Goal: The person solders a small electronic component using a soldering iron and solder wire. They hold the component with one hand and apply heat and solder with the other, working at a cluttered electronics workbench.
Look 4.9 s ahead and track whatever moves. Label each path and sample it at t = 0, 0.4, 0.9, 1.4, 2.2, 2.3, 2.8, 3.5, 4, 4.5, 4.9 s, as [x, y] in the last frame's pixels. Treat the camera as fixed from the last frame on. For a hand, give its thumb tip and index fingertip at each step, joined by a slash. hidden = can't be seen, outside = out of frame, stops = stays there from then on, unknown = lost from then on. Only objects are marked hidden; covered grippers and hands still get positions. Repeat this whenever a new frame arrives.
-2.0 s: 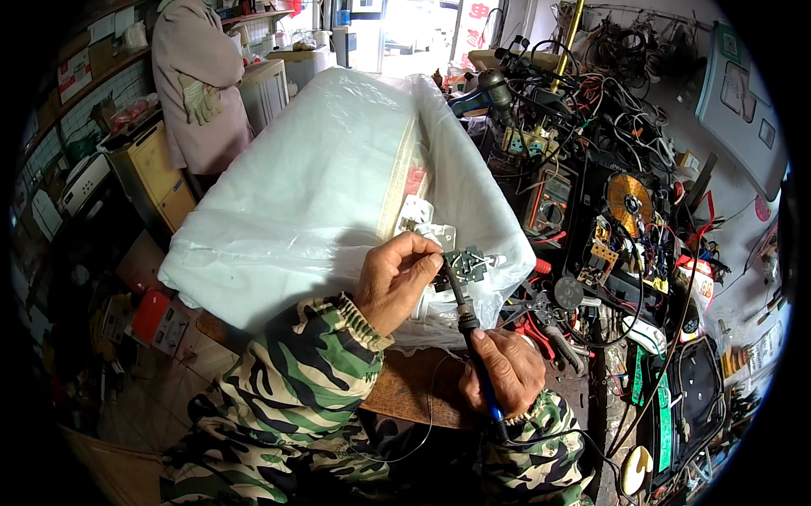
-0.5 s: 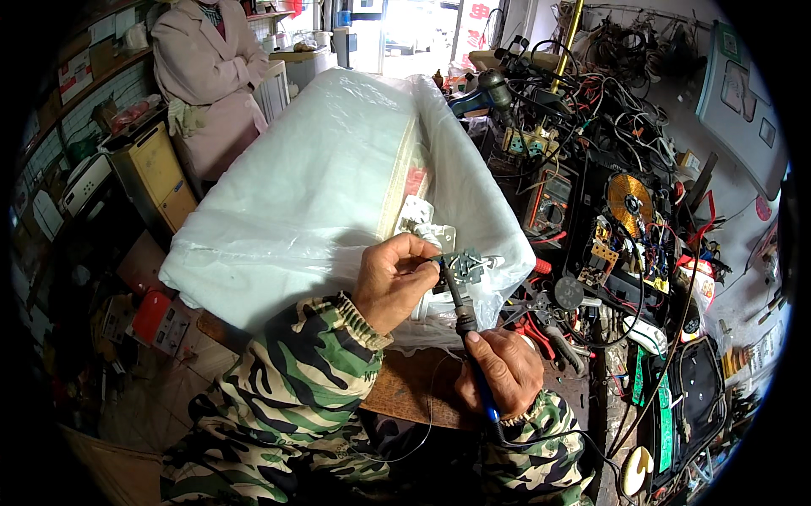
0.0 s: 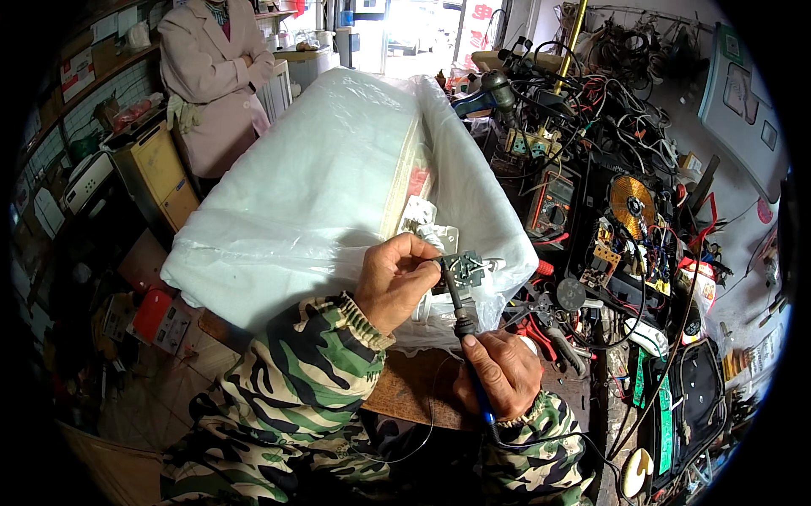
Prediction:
blue-handled soldering iron: [469, 343] [467, 343] [469, 342] [470, 342] [472, 342] [472, 341] [471, 342] [472, 345] [469, 345] [547, 369] hidden
small dark circuit board with white wires: [459, 272] [458, 272] [458, 272] [461, 272] [461, 271] [462, 271] [462, 271] [463, 270] [462, 267] [453, 264] [445, 249]
right hand: [473, 362]/[470, 336] [472, 361]/[469, 336] [472, 360]/[471, 333] [470, 360]/[479, 331] [469, 359]/[482, 329] [469, 360]/[482, 331] [469, 359]/[481, 330] [473, 360]/[470, 339] [469, 357]/[470, 336] [537, 372]/[556, 347] unknown

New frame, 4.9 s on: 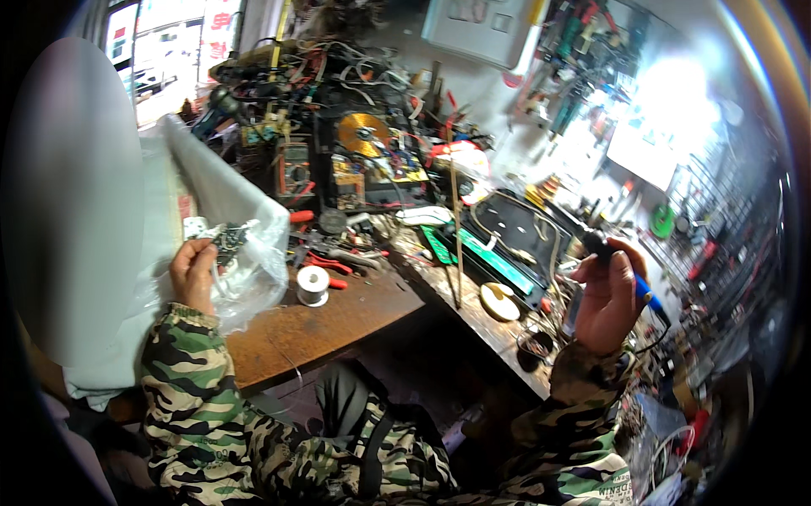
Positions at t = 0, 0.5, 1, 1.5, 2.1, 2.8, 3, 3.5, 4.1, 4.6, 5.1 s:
blue-handled soldering iron: [613, 261] [620, 342] [593, 356] [587, 354] [583, 356] [585, 354] [585, 354] [586, 354] [608, 343] [573, 369] [310, 280]
small dark circuit board with white wires: [228, 243] [219, 237] [189, 240] [178, 241] [179, 240] [178, 241] [176, 242] [182, 242] [191, 242] [246, 243] [251, 256]
left hand: [215, 247]/[217, 243] [199, 239]/[200, 234] [169, 241]/[173, 236] [158, 244]/[164, 237] stops
right hand: [623, 260]/[611, 242] [620, 332]/[615, 339] [589, 344]/[587, 350] [585, 344]/[584, 347] [581, 353]/[580, 350] [585, 347]/[584, 348] [585, 347]/[584, 348] [585, 347]/[583, 348] [621, 330]/[611, 337] [603, 378]/[590, 350] [320, 291]/[314, 266]

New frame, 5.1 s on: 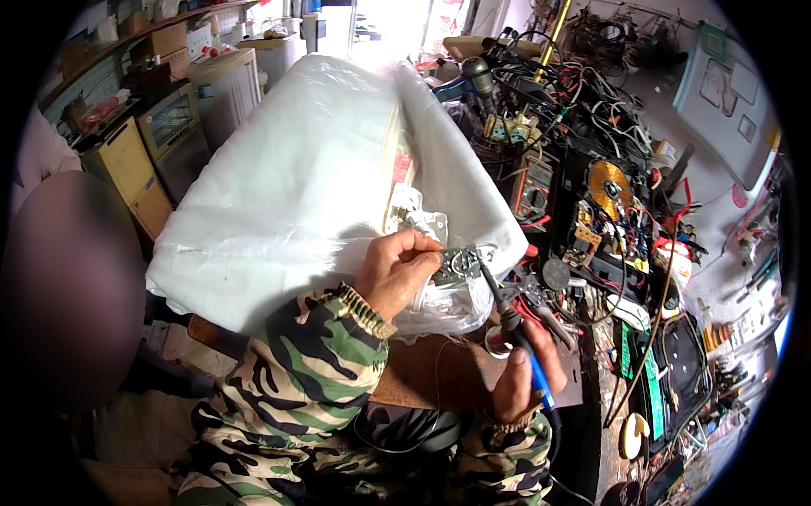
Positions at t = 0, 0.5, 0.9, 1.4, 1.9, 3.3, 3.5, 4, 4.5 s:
blue-handled soldering iron: [517, 335] [484, 336] [480, 334] [474, 335] stops
right hand: [521, 354]/[529, 321] [477, 351]/[491, 325] [471, 348]/[489, 322] [472, 349]/[486, 322] [467, 353]/[483, 324] [480, 344]/[489, 322] [480, 345]/[490, 322] [476, 346]/[486, 320] [467, 352]/[482, 322]

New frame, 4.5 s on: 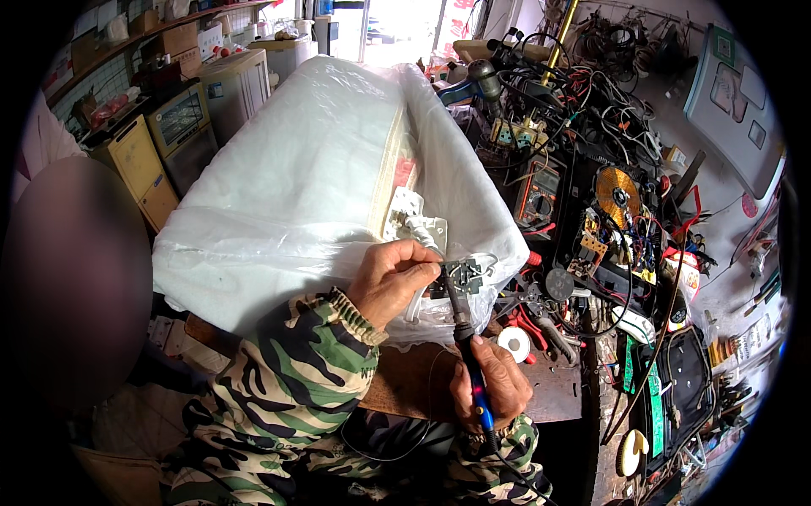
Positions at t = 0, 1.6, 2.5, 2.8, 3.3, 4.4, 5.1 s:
blue-handled soldering iron: [468, 349] [467, 350] [468, 351] [468, 350] [468, 351] [524, 344] [532, 275]
small dark circuit board with white wires: [456, 278] [456, 277] [457, 278] [457, 278] [458, 278] [463, 280] [474, 287]
left hand: [437, 268]/[441, 265] [439, 268]/[442, 265] [439, 269]/[441, 265] [439, 268]/[441, 265] [437, 267]/[442, 266] [446, 274]/[446, 269] [456, 301]/[453, 287]
right hand: [463, 366]/[479, 337] [467, 365]/[478, 337] [464, 368]/[479, 339] [463, 367]/[478, 340] [465, 367]/[478, 339] [502, 356]/[530, 331] [483, 297]/[530, 255]

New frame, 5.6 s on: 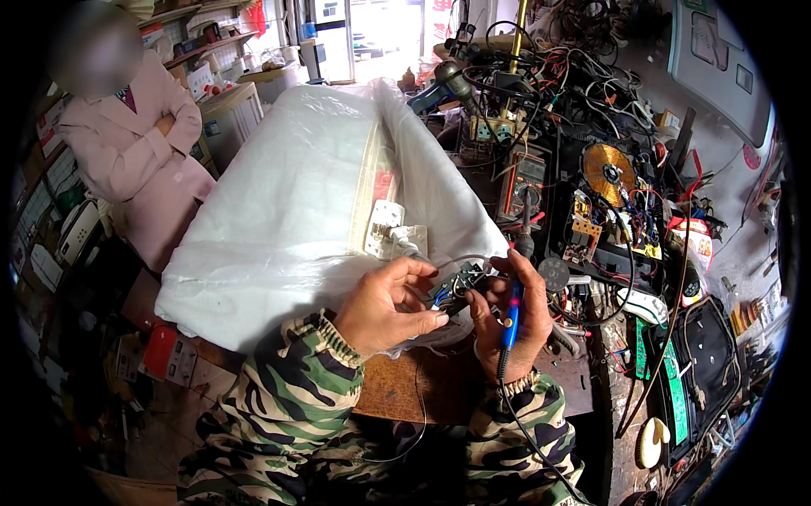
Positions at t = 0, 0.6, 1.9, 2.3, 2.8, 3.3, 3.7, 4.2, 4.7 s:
blue-handled soldering iron: [521, 272] [521, 272] [520, 273] [520, 275] [516, 274] [513, 275] [511, 276] [520, 324] [456, 392]
small dark circuit board with white wires: [459, 287] [463, 284] [462, 286] [461, 287] [460, 288] [457, 287] [454, 283] [447, 299] [445, 306]
left hand: [441, 317]/[434, 276] [441, 310]/[434, 284] [436, 300]/[433, 292] [436, 300]/[437, 283] [433, 298]/[437, 286] [434, 301]/[434, 289] [431, 295]/[432, 283] [423, 300]/[430, 287] [425, 306]/[432, 295]
right hand: [472, 295]/[512, 251] [471, 292]/[510, 254] [472, 294]/[511, 254] [472, 295]/[510, 255] [470, 296]/[506, 256] [472, 298]/[504, 255] [470, 298]/[502, 256] [506, 354]/[525, 303] [447, 411]/[447, 383]

